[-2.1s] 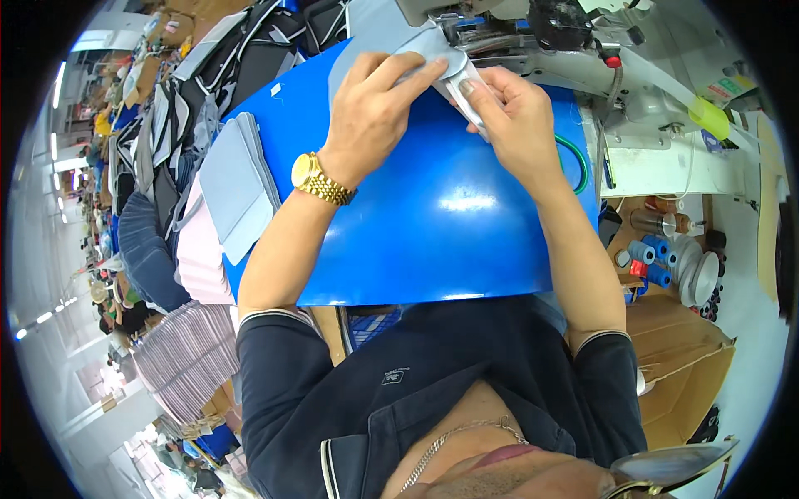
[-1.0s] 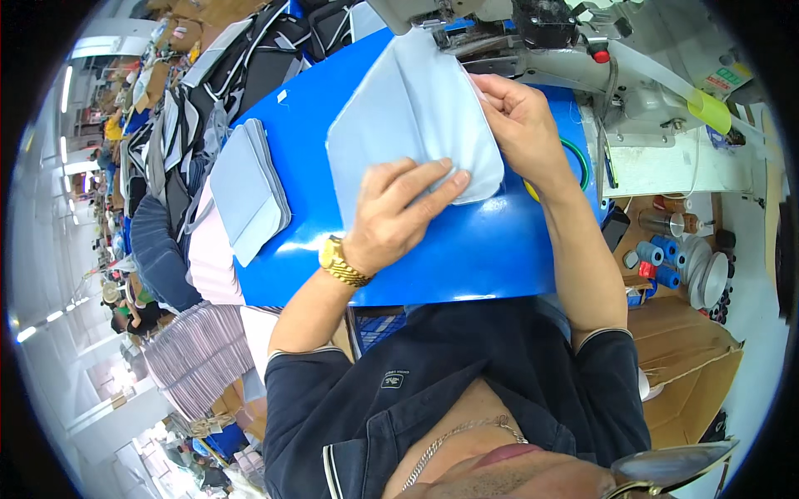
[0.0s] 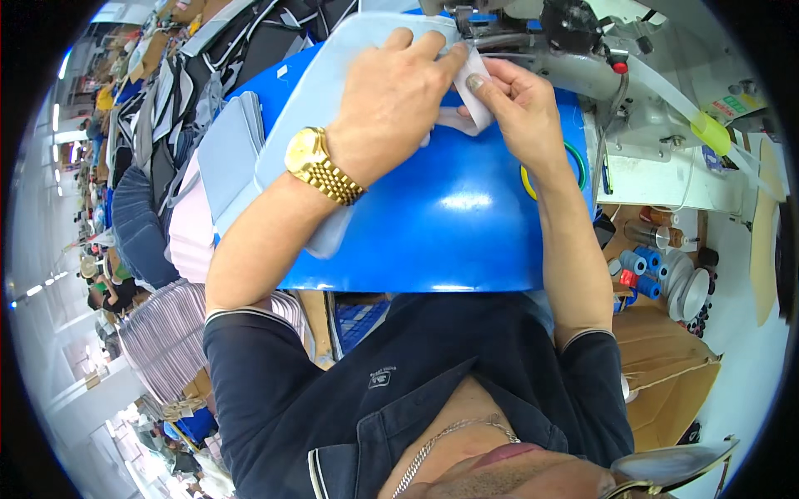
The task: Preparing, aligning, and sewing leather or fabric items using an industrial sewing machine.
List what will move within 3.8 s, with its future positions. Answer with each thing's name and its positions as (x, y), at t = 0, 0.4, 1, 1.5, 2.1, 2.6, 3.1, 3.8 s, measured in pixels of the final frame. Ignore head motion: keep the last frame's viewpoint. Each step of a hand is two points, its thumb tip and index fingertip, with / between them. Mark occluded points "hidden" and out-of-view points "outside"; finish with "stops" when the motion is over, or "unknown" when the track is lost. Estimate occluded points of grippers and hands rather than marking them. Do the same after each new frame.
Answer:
gray-blue fabric panel with zipper strip: (337, 106) (450, 162) (419, 147) (397, 91) (363, 33) (337, 88) (429, 115) (408, 90)
left hand: (423, 80)/(463, 49) (490, 132)/(481, 75) (450, 271)/(492, 246) (421, 174)/(472, 152) (407, 76)/(459, 62) (448, 73)/(448, 68) (466, 194)/(467, 137) (424, 163)/(478, 144)
right hand: (472, 79)/(461, 62) (475, 79)/(459, 61) (474, 74)/(454, 60) (473, 68)/(453, 59) (465, 65)/(468, 74) (469, 62)/(477, 80) (482, 138)/(466, 134) (495, 162)/(474, 157)

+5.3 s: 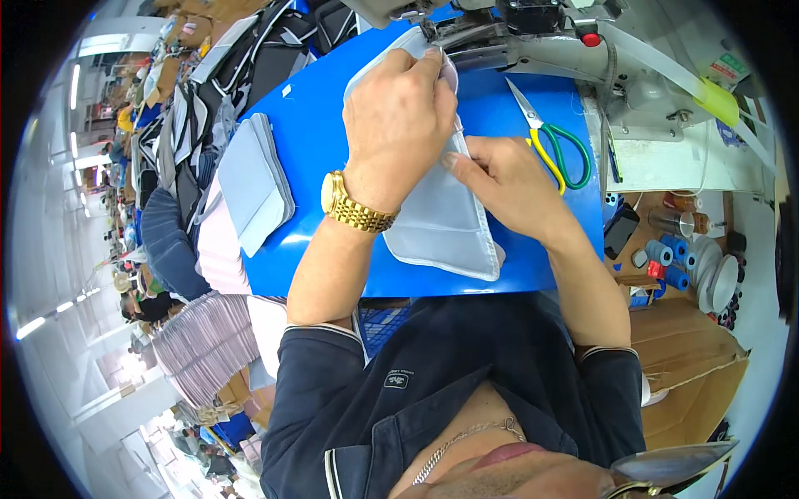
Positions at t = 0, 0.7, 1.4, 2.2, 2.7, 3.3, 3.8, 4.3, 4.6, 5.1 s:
gray-blue fabric panel with zipper strip: (427, 175) (417, 143) (402, 133) (382, 63) (384, 71) (379, 78) (405, 205) (447, 171) (388, 173) (336, 338)
pink fabric panel: (275, 339) (275, 339) (275, 339) (275, 339) (275, 339) (275, 339) (275, 339) (292, 325) (264, 327) (301, 314)
left hand: (445, 82)/(438, 56) (362, 183)/(372, 174) (351, 168)/(362, 161) (329, 86)/(344, 87) (465, 114)/(429, 59) (439, 104)/(447, 75) (452, 292)/(447, 246) (263, 317)/(259, 328) (231, 342)/(229, 344) (312, 273)/(307, 253)
right hand: (450, 160)/(471, 172) (489, 115)/(483, 120) (492, 166)/(520, 187) unknown

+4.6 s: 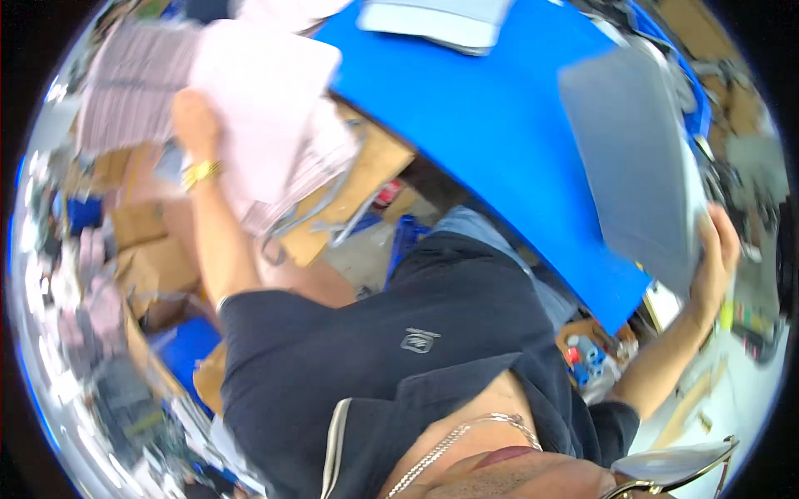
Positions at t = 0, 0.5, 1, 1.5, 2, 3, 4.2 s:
gray-blue fabric panel with zipper strip: (634, 162) (575, 224) (587, 238) (607, 250) (619, 258) (629, 236) (657, 175)
pink fabric panel: (262, 106) (659, 204) (659, 211) (653, 204) (661, 232) (682, 224) hidden
left hand: (205, 89)/(195, 90) (633, 170)/(639, 154) (641, 176)/(635, 160) (641, 215)/(646, 199) (630, 192)/(632, 180) (663, 198)/(666, 186) (698, 140)/(712, 146)
right hand: (700, 214)/(693, 208) (632, 229)/(656, 235) (642, 233)/(659, 239) (649, 250)/(662, 257) (657, 289)/(664, 289) (658, 241)/(661, 239) (692, 185)/(688, 172)

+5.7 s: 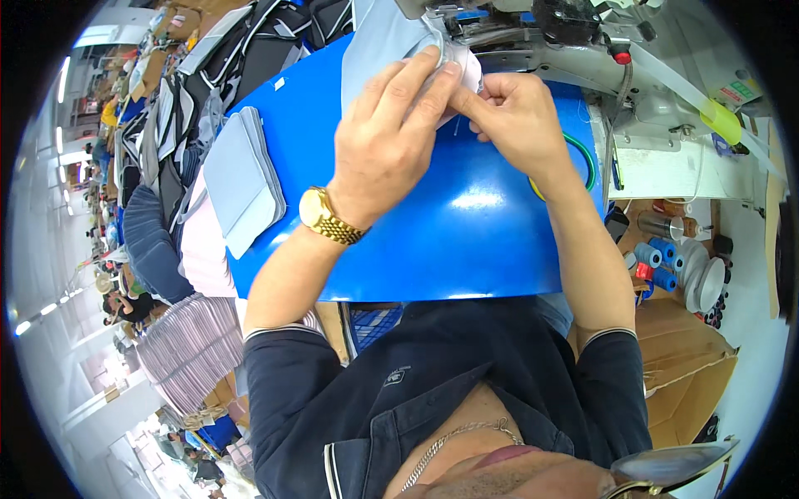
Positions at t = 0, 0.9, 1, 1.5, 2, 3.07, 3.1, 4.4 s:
gray-blue fabric panel with zipper strip: (385, 50) (365, 84) (364, 95) (400, 131) (388, 95) (391, 41) (390, 41) (431, 195)
pink fabric panel: (459, 69) (472, 111) (473, 116) (479, 141) (472, 93) (454, 76) (456, 76) (492, 209)
left hand: (434, 105)/(453, 66) (457, 64)/(461, 46) (463, 68)/(461, 51) (508, 218)/(487, 161) (485, 141)/(472, 115) (409, 99)/(431, 71) (412, 102)/(433, 75) (469, 77)/(462, 61)
right hand: (444, 94)/(468, 113) (439, 78)/(431, 108) (444, 81)/(437, 113) (476, 191)/(476, 207) (473, 135)/(465, 156) (444, 83)/(450, 111) (445, 84)/(449, 110) (467, 94)/(456, 79)

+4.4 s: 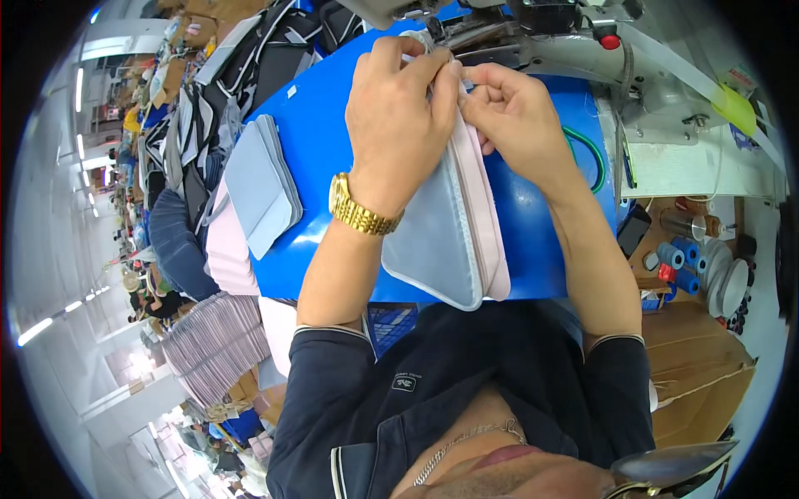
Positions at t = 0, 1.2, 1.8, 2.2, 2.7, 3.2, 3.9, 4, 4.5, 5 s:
gray-blue fabric panel with zipper strip: (427, 200) (412, 121) (397, 46) (391, 63) (374, 44) (387, 58) (424, 179) (424, 172) (389, 103) (372, 78)
pink fabric panel: (489, 212) (494, 167) (457, 117) (444, 84) (436, 94) (456, 79) (494, 176) (493, 170) (469, 113) (455, 76)
left hand: (456, 79)/(449, 62) (462, 203)/(476, 178) (445, 94)/(451, 77) (422, 124)/(402, 105) (403, 104)/(426, 64) (425, 119)/(448, 88) (450, 68)/(445, 55) (446, 75)/(444, 55) (470, 156)/(458, 116) (463, 112)/(453, 90)
right hand: (459, 96)/(450, 80) (464, 99)/(450, 74) (457, 87)/(447, 73) (448, 128)/(449, 101) (437, 87)/(445, 114) (427, 97)/(409, 128) (453, 84)/(467, 109) (459, 104)/(480, 126) (462, 151)/(474, 168) (455, 110)/(452, 137)

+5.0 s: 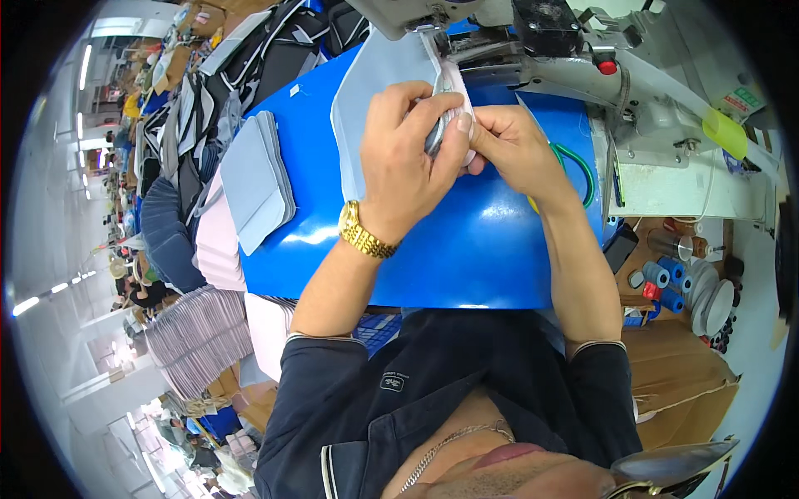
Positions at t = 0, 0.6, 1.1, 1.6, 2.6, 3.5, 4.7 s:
gray-blue fabric panel with zipper strip: (378, 85) (379, 69) (388, 56) (373, 77) (442, 205) (443, 178) (408, 92)
pink fabric panel: (457, 90) (459, 92) (449, 93) (457, 85) (503, 261) hidden hidden
left hand: (462, 124)/(454, 102) (420, 101)/(413, 92) (416, 114)/(427, 72) (439, 106)/(452, 84) (444, 94)/(448, 74) (445, 80)/(441, 67) (447, 72)/(435, 96)
right hand: (454, 123)/(450, 148) (432, 115)/(432, 131) (429, 115)/(404, 140) (429, 109)/(409, 131) (463, 93)/(471, 119) (602, 71)/(576, 95) (485, 103)/(493, 125)

